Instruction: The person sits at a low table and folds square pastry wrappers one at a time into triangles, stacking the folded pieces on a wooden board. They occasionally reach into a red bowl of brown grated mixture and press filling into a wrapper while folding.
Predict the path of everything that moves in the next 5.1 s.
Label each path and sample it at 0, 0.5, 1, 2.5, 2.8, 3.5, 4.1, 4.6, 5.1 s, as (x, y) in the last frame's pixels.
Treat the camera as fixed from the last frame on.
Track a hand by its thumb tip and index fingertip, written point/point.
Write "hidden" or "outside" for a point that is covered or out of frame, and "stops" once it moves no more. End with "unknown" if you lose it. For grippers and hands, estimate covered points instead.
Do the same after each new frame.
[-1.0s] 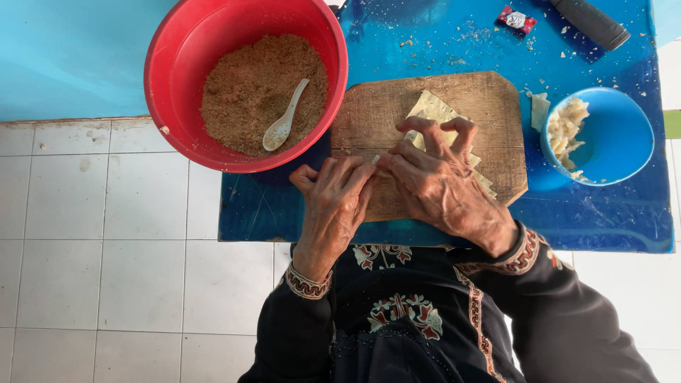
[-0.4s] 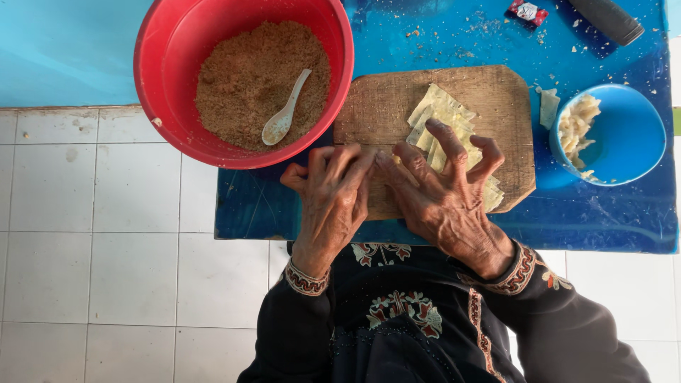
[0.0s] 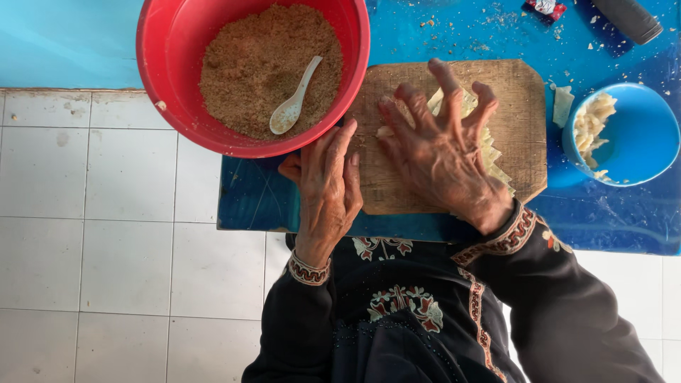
white plastic soup spoon: (294, 101) (294, 101) (294, 101) (294, 101) (294, 101) (298, 81) (308, 60) (419, 153) (425, 161)
small folded pastry wrapper: (385, 132) (388, 305) hidden hidden hidden hidden hidden hidden hidden
pale triangular pastry wrapper: hidden hidden hidden (402, 140) (400, 167) (396, 166) (399, 162) (404, 169) (401, 168)
left hand: (357, 158)/(351, 123) (366, 157)/(354, 124) (368, 157)/(359, 126) (421, 209)/(416, 184) (391, 197)/(388, 186) (395, 192)/(388, 175) (393, 190)/(372, 156) (390, 195)/(377, 167) (384, 190)/(374, 171)
right hand: (378, 136)/(384, 106) (394, 311)/(384, 295) (408, 282)/(406, 273) (417, 167)/(420, 140) (411, 196)/(410, 168) (325, 69)/(312, 65) (325, 36)/(332, 41) (447, 147)/(440, 131) (464, 164)/(446, 143)

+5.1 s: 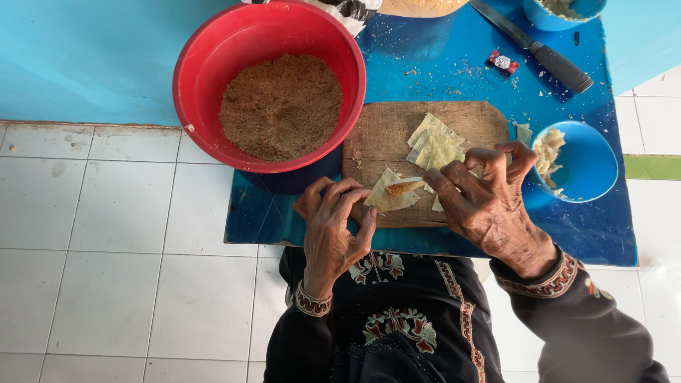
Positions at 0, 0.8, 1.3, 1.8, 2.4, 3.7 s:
white plastic soup spoon: (411, 185) (323, 114) (299, 143) stops
left hand: (376, 212)/(367, 195) (372, 211)/(365, 194) (370, 207)/(363, 200) (372, 205)/(365, 203) (376, 204)/(376, 193) (380, 207)/(380, 195)
right hand: (445, 188)/(428, 170) (351, 118)/(332, 100) (419, 198)/(418, 185) (414, 202)/(417, 193) (404, 206)/(399, 198) (389, 205)/(389, 195)

